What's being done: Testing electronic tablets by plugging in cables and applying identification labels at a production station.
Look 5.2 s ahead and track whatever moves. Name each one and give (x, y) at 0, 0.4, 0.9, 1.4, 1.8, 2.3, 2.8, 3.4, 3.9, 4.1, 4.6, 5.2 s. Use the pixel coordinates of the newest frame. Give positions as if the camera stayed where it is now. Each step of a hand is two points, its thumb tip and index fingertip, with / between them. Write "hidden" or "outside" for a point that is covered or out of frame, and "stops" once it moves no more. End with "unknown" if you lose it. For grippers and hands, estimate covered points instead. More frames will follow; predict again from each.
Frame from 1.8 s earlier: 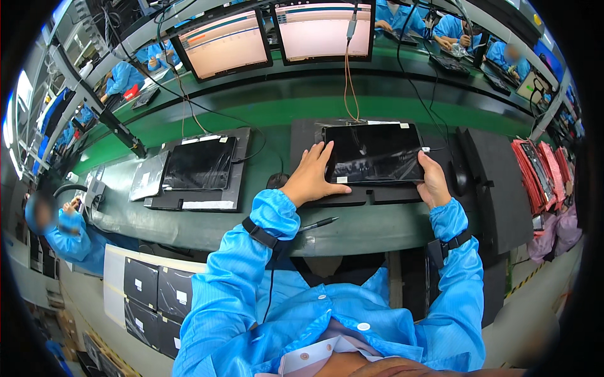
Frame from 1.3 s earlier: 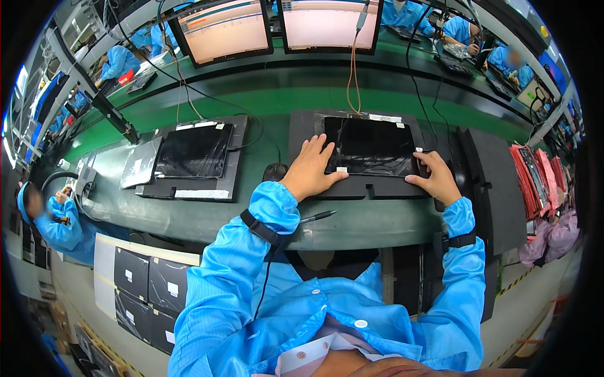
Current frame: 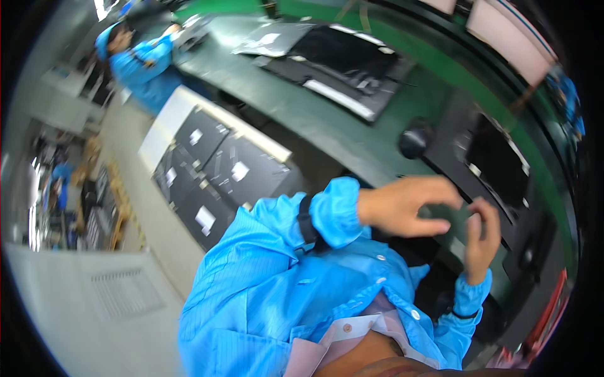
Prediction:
foam tray with two grey tablets: (226, 191) (226, 191) (213, 202) (175, 156) (180, 156) (179, 149) (171, 139) (165, 139) stops
black foam tray: (535, 285) (535, 285) (535, 285) (535, 285) (535, 285) (535, 285) (535, 285) (536, 283) (346, 157) (228, 171) (220, 181) (209, 167)
left hand: (435, 226)/(451, 204) (259, 220)/(273, 218) (238, 234)/(249, 223) (188, 183)/(192, 174) (178, 176)/(198, 172) (186, 162)/(192, 158) (181, 150)/(178, 142) (323, 156)/(330, 150) (325, 283)/(359, 218) (243, 214)/(265, 195) (243, 196)/(248, 188) (322, 118)/(309, 80)
right hand: (470, 219)/(477, 202) (294, 181)/(304, 172) (285, 175)/(286, 173) (266, 152)/(266, 160) (322, 195)/(324, 191) (354, 208)/(358, 200) (404, 226)/(408, 210) (513, 322)/(526, 322) (421, 267)/(418, 263) (316, 197)/(299, 186) (388, 89)/(394, 73) (391, 77)/(395, 76)

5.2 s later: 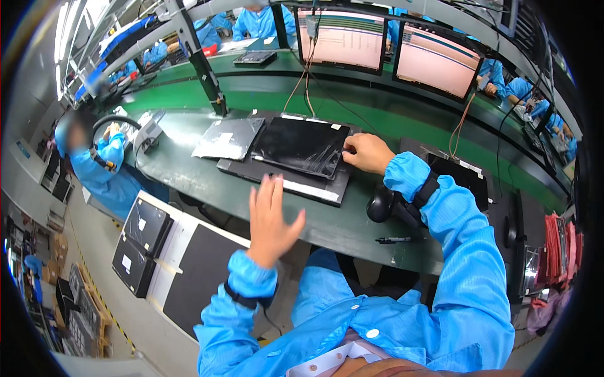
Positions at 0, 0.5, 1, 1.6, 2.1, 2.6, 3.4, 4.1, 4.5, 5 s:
film-wrapped tablet: (300, 146) (286, 156) (310, 251) (332, 243) (254, 269) (211, 266) (207, 258) stops
film-wrapped tablet: (531, 269) (531, 269) hidden hidden hidden hidden (536, 254) (275, 233) (240, 243) (256, 218)
black pen: (396, 239) (396, 239) (426, 248) (366, 278) (407, 232) (392, 234) (392, 234) hidden hidden hidden
left hand: (297, 211)/(279, 180) (274, 181)/(276, 160) (294, 261)/(291, 246) (322, 259)/(320, 248) (229, 274)/(234, 264) (191, 281)/(189, 267) (339, 283)/(344, 275) (268, 256)/(278, 240) (235, 268)/(240, 244) (248, 239)/(255, 221)
right hand: (346, 154)/(349, 151) (377, 176)/(382, 148) (409, 245)/(414, 241) (351, 276)/(347, 267) (402, 243)/(409, 240) (421, 250)/(430, 241) (533, 264)/(540, 258) (379, 214)/(388, 189) (371, 203)/(379, 185) (364, 160)/(360, 150)

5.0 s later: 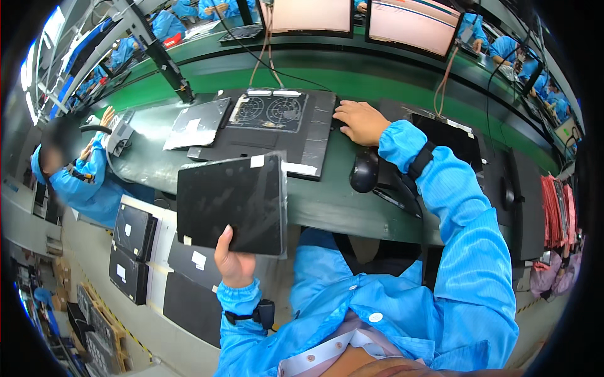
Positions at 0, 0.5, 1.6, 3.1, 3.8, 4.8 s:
film-wrapped tablet: (197, 123) (197, 123) (197, 123) (197, 123) (197, 117) (277, 260)
film-wrapped tablet: (232, 205) (228, 182) (251, 174) (270, 120) stops
black USB cable: (336, 118) (290, 165) (312, 167) (320, 125) stops
left hand: (226, 229)/(231, 209) (223, 204)/(228, 186) (253, 186)/(263, 177) (236, 146)/(209, 129) (190, 135)/(184, 129) (229, 182)/(233, 209)
right hand: (342, 127)/(337, 117) (306, 169)/(301, 158) (319, 175)/(316, 164) (303, 154)/(298, 147) (360, 187)/(367, 173) (350, 272)/(342, 254)

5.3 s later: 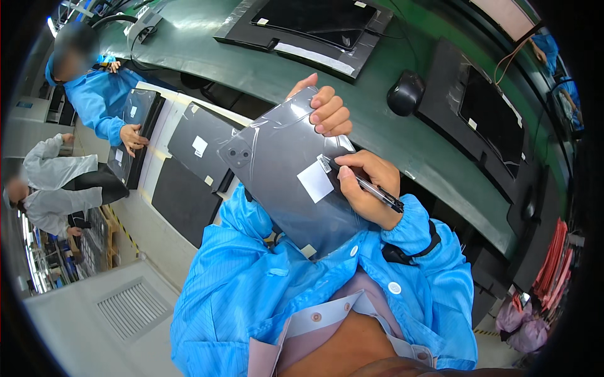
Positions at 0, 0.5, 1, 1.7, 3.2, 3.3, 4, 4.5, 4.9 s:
film-wrapped tablet: (203, 143) (203, 143) (203, 143) (203, 143) (165, 117) (164, 117) (158, 125) (166, 122) (164, 122)
film-wrapped tablet: (297, 174) (277, 171) (242, 173) (181, 198) (149, 173) (148, 172) (138, 177) (141, 175) (147, 172)
black foam tray: (191, 187) (191, 187) (191, 187) (191, 187) (151, 142) (149, 141) (143, 150) (148, 148) (154, 149)
black pen: (366, 186) (366, 162) (301, 156) (321, 184) (404, 167) (404, 166) (403, 164) (402, 155) (403, 133)
left hand: (318, 79)/(310, 107) (272, 78)/(269, 106) (218, 189)/(227, 174) (197, 196)/(159, 194) (194, 140)/(169, 135) (193, 141)/(169, 136) (179, 150)/(156, 145) (185, 148)/(162, 144) (196, 123)/(169, 117)
right hand: (340, 175)/(338, 162) (342, 152)/(343, 140) (283, 160)/(284, 147) (305, 184)/(302, 173) (395, 156)/(395, 144) (396, 156)/(395, 144) (396, 156)/(395, 144) (403, 152)/(407, 137) (406, 147)/(417, 137)

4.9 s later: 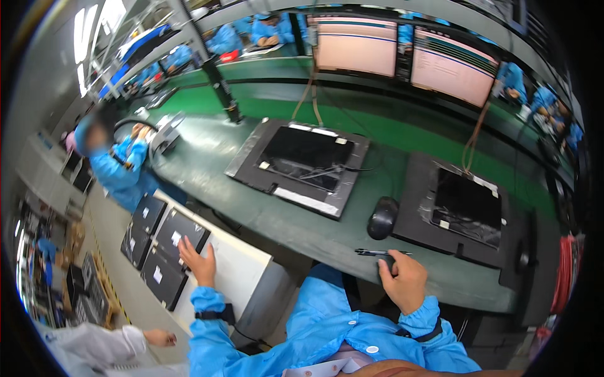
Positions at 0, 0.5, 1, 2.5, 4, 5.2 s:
film-wrapped tablet: (468, 207) (468, 207) (468, 207) (473, 213) (344, 241) (366, 258)
black pen: (380, 253) (391, 254) (391, 254) hidden (377, 293) (413, 248)
black USB cable: hidden (505, 221) (505, 221) (514, 224) (479, 251) (479, 251)
left hand: (210, 245)/(186, 236) (370, 246)/(377, 222) (362, 242)/(368, 219) (468, 239)/(481, 211) (335, 254)/(341, 245) (340, 252)/(343, 242)
right hand: (385, 263)/(394, 252) (409, 279)/(432, 252) (520, 255)/(533, 244) (515, 227)/(516, 222) (354, 280)/(354, 272) (491, 285)/(504, 280)

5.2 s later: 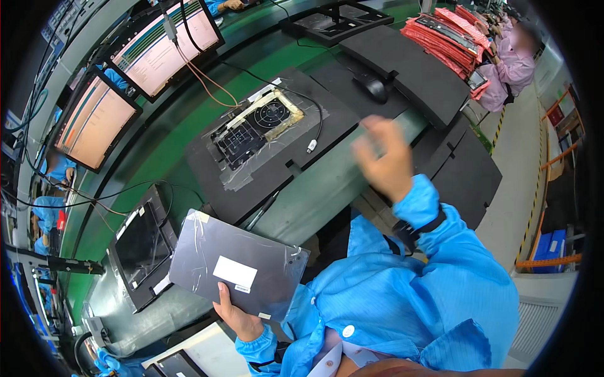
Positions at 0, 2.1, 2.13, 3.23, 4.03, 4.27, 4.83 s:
film-wrapped tablet: (239, 266) (212, 358) stops
foam tray with two black tablets: (338, 22) hidden hidden (292, 34) (318, 15) (367, 24) (397, 57)
left hand: (218, 285)/(216, 273) (216, 374)/outside (213, 373)/outside (236, 266)/(232, 261) (235, 269)/(233, 264) stops
right hand: (362, 151)/(370, 131) (270, 316)/(251, 310) (274, 313)/(256, 305) (345, 45)/(338, 37) (376, 13)/(376, 5) (420, 28)/(419, 18) (410, 94)/(416, 89)

